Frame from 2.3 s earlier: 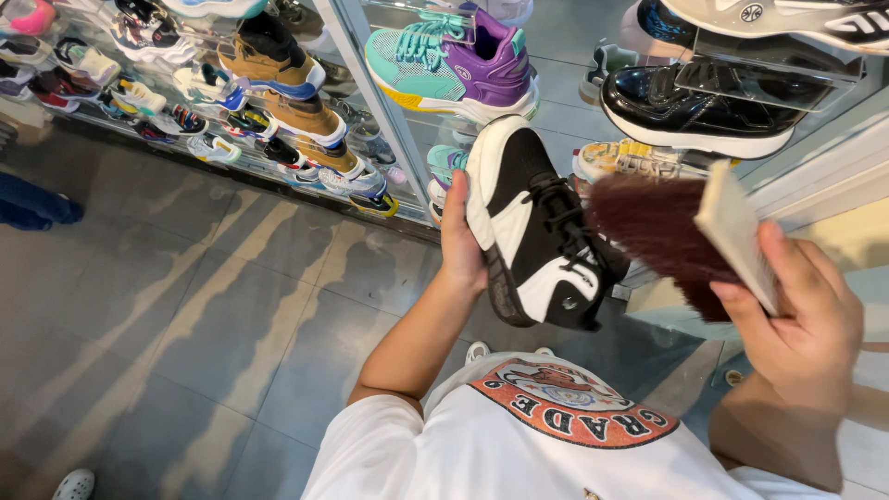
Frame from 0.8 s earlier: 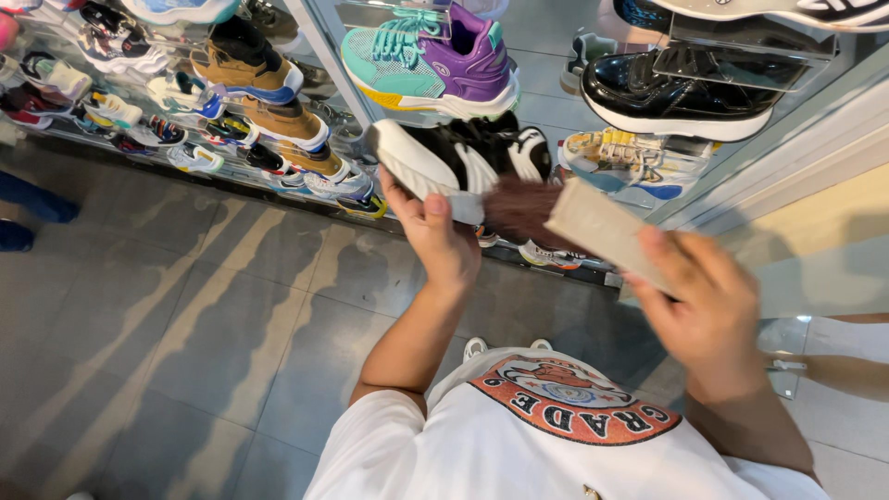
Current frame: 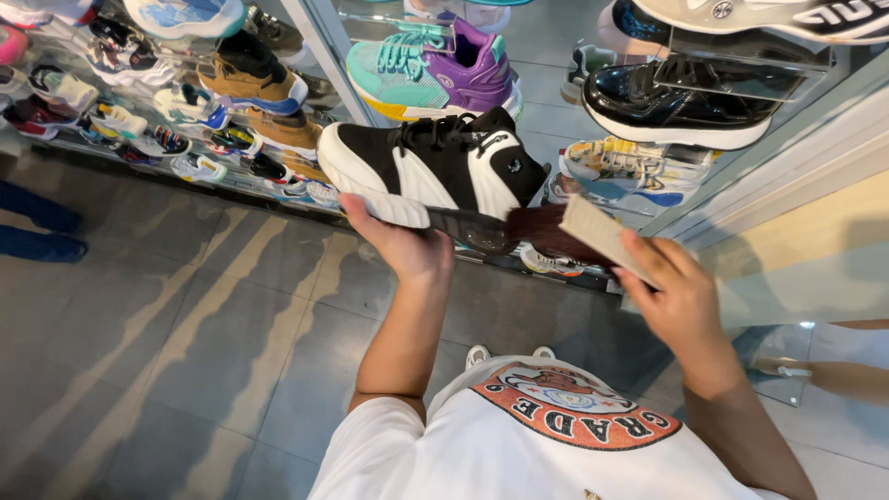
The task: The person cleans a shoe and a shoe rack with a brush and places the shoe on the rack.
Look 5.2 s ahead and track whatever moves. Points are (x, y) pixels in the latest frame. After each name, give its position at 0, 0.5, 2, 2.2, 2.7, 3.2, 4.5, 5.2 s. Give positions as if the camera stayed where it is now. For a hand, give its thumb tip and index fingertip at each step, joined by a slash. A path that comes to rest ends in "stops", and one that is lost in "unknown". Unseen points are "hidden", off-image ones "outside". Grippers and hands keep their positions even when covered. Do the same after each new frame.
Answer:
black and white sneaker: (433, 174) (454, 202) (502, 248) (498, 254) (515, 258) (527, 261) (494, 216) (503, 227)
brush with dark bristles and cream handle: (583, 236) (581, 273) (628, 205) (604, 225) (620, 209) (618, 213) (622, 237) (581, 234)
left hand: (350, 207)/(379, 152) (389, 178)/(465, 139) (476, 196)/(510, 202) (478, 200)/(507, 205) (497, 215)/(500, 224) (529, 243)/(507, 225) (493, 243)/(474, 215) (508, 247)/(478, 214)
right hand: (623, 272)/(630, 241) (627, 299)/(630, 274) (654, 246)/(670, 209) (636, 261)/(646, 222) (648, 248)/(663, 210) (655, 251)/(669, 218) (640, 284)/(664, 238) (620, 283)/(619, 238)

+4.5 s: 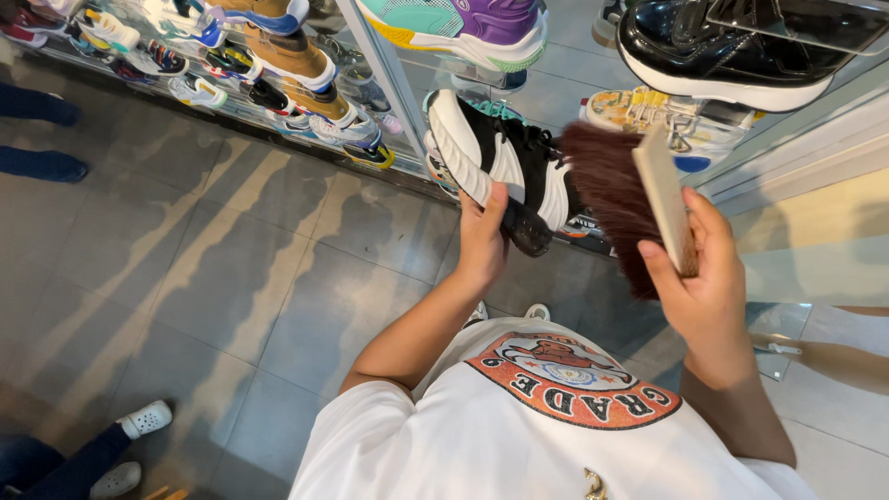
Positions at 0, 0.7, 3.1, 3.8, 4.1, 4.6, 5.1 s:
black and white sneaker: (503, 167) (511, 180) (521, 181) (555, 214) (573, 185) (666, 194) outside
brush with dark bristles and cream handle: (639, 201) (594, 194) (683, 235) (719, 203) (784, 288) (736, 275) outside
left hand: (498, 196)/(481, 164) (514, 202)/(486, 164) (522, 187)/(567, 199) (542, 176)/(595, 226) (528, 163)/(583, 170) (639, 252)/(642, 199) (827, 228)/outside
right hand: (650, 254)/(684, 207) (629, 251)/(636, 203) (691, 287)/(720, 245) (721, 256)/(769, 209) (787, 324)/(751, 261) (739, 310)/(754, 250) outside

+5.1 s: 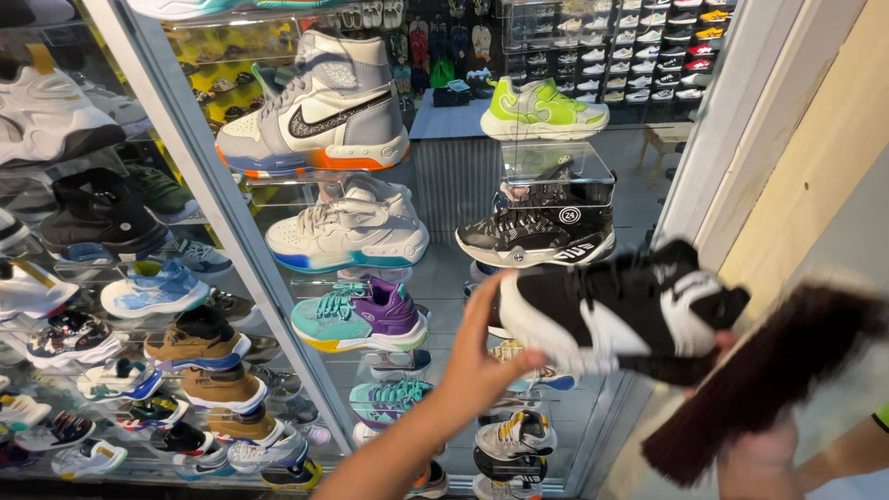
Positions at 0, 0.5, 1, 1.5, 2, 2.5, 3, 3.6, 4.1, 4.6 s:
black and white sneaker: (614, 317) (598, 130) (563, 118) (557, 122) (558, 117) (475, 171) (304, 153) (272, 171) (310, 185) (353, 170)
brush with dark bristles and cream handle: (764, 378) (746, 115) (700, 86) (692, 85) (717, 117) (620, 123) (548, 128) (683, 114) (547, 133) (654, 207)
left hand: (546, 364)/(515, 280) (533, 162)/(518, 129) (502, 157)/(491, 134) (499, 161)/(483, 135) (502, 160)/(479, 132) (389, 244)/(367, 183) (222, 287)/(207, 215) (190, 309)/(177, 238) (216, 316)/(199, 247) (251, 294)/(248, 233)
right hand: (763, 402)/(728, 347) (749, 147)/(706, 123) (703, 106)/(664, 91) (692, 97)/(660, 85) (717, 125)/(693, 108) unknown

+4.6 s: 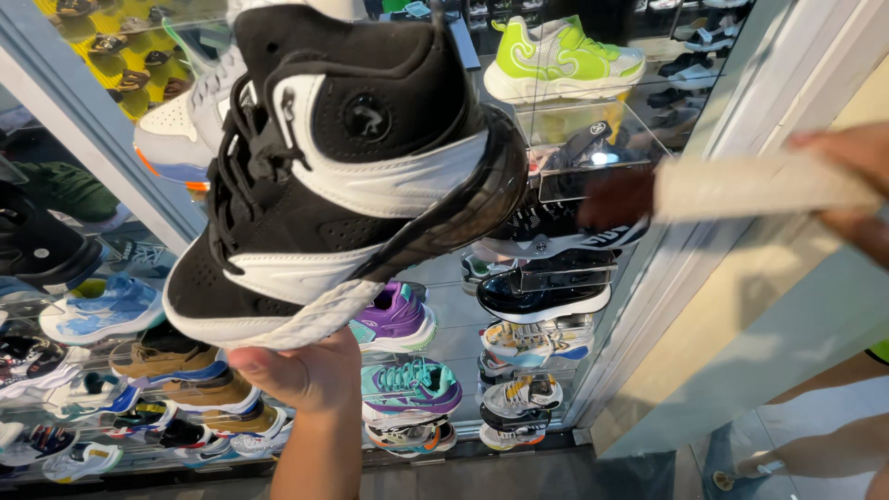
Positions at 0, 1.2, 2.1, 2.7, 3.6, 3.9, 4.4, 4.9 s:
black and white sneaker: (347, 187) (456, 166) (629, 77) (618, 80) (589, 104) stops
brush with dark bristles and cream handle: (729, 192) (686, 200) (811, 106) (818, 89) (766, 403) (617, 396) (509, 376) (434, 186)
left hand: (235, 372)/(211, 275) (340, 318)/(299, 235) (537, 129)/(510, 87) (525, 145)/(467, 101) (543, 391)/(504, 333) (429, 450)/(418, 431) (265, 409)/(263, 389) (155, 147)/(134, 107)
right hand: (811, 203)/(789, 148) (756, 205)/(720, 149) (842, 124)/(792, 83) (823, 141)/(776, 95) (871, 417)/(776, 326) (626, 395)/(596, 388) (517, 384)/(503, 358) (451, 98)/(447, 106)

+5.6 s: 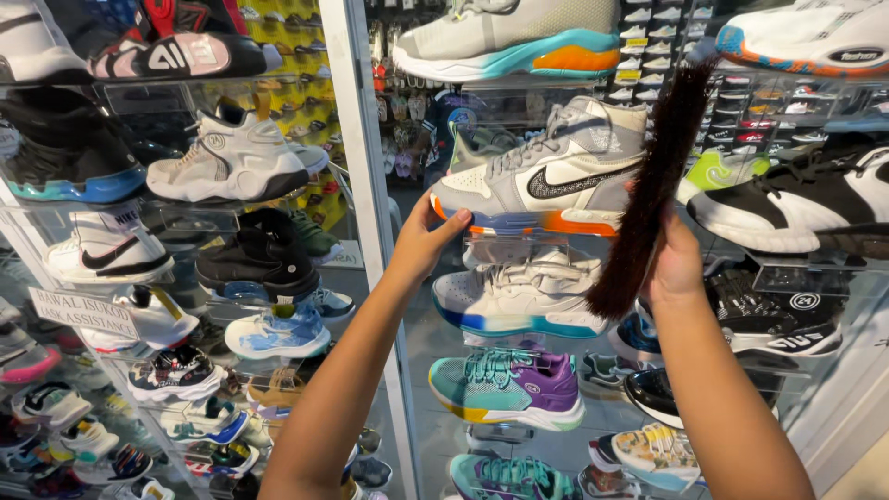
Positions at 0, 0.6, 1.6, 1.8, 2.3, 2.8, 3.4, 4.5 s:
brush with dark bristles and cream handle: (653, 187) (763, 230) (662, 464) (583, 455) (526, 459) (445, 435) (445, 412) outside
grey and white high-top sneaker: (553, 178) (640, 190) outside outside (373, 450) (349, 445) (393, 469) (397, 488)
left hand: (483, 218)/(452, 184) (530, 227)/(512, 192) outside outside outside/(376, 498) outside/(309, 472) outside/(335, 484) outside
right hand: (665, 218)/(636, 196) (778, 263)/(742, 229) outside/(598, 484) (600, 456)/(569, 424) outside/(553, 459) (480, 486)/(474, 442) (483, 451)/(472, 413) outside

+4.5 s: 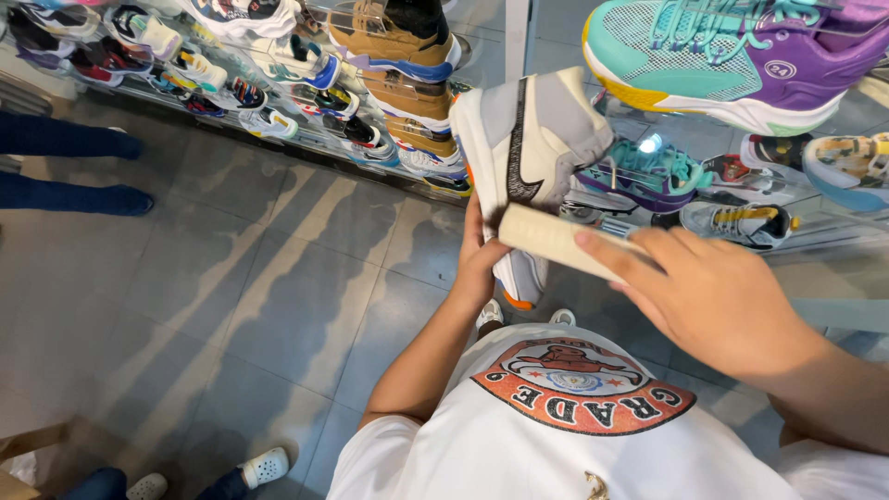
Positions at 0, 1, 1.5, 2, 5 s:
brush with dark bristles and cream handle: (569, 243) (526, 273) (591, 263) (625, 247) (567, 293)
grey and white high-top sneaker: (525, 167) (482, 179) (470, 154) (488, 183) (468, 175)
left hand: (513, 251)/(487, 186) (451, 208)/(490, 186) (450, 190)/(503, 176) (466, 192)/(531, 170) (496, 202)/(489, 165)
right hand: (624, 288)/(585, 246) (608, 313)/(538, 282) (653, 314)/(634, 269) (683, 291)/(675, 251) (636, 300)/(610, 287)

